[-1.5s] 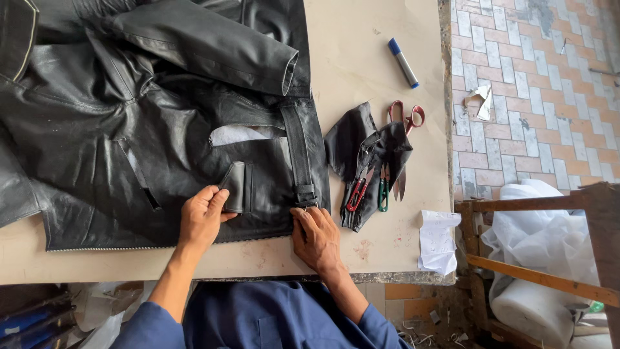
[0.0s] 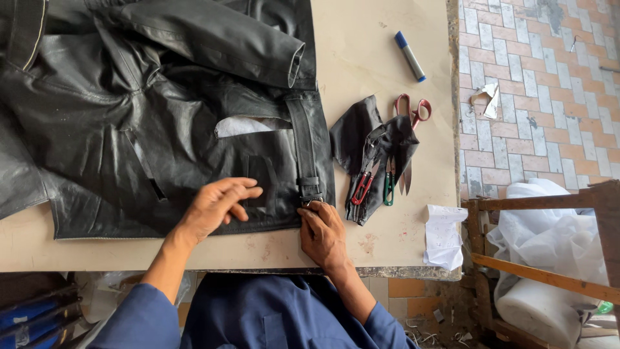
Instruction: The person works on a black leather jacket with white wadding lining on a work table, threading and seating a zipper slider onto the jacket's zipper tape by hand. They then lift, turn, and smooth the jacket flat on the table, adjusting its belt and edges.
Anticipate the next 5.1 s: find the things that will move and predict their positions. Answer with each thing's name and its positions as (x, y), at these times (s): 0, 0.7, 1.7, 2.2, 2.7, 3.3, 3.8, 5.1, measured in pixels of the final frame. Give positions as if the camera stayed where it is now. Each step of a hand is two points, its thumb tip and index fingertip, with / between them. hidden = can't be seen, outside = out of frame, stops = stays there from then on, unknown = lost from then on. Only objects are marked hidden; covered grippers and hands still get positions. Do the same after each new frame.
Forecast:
black leather jacket: (160, 97) (166, 101) (152, 91) (147, 88) (148, 90) (156, 98) (157, 92) (151, 81)
left hand: (243, 187)/(252, 184) (250, 216)/(242, 190) (222, 232)/(219, 248) (208, 225)/(204, 203) (209, 230)/(205, 213) (215, 247)/(216, 247) (177, 252)/(186, 251) (141, 121)/(148, 103)
right hand: (304, 217)/(300, 208) (294, 215)/(285, 208) (242, 193)/(249, 193) (231, 192)/(237, 191) (232, 194)/(235, 193) (255, 226)/(257, 216) (335, 221)/(339, 211) (277, 197)/(282, 176)

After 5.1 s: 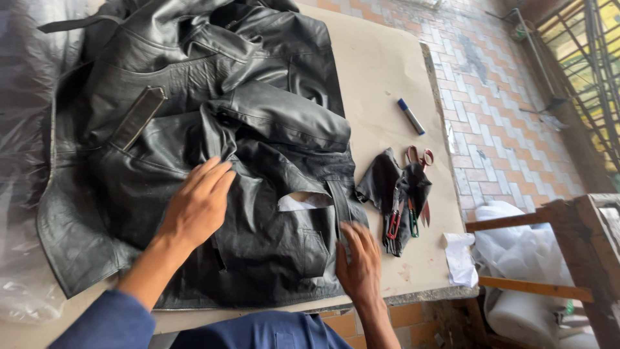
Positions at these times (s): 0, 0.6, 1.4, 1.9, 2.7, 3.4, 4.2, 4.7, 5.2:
black leather jacket: (208, 150) (205, 146) (204, 155) (206, 151) (204, 150) (207, 164) (214, 164) stops
left hand: (225, 189)/(231, 173) (233, 179)/(230, 145) (277, 267)/(268, 229) (277, 268)/(270, 230) (266, 278)/(263, 241) (263, 284)/(263, 248) (295, 279)/(288, 238) (296, 279)/(290, 243) (307, 252)/(306, 232)
right hand: (338, 242)/(342, 224) (308, 184)/(319, 158) (326, 251)/(330, 241) (309, 253)/(319, 238) (318, 159)/(330, 134) (289, 296)/(295, 256) (339, 270)/(357, 242) (350, 270)/(356, 248) (342, 278)/(357, 269)

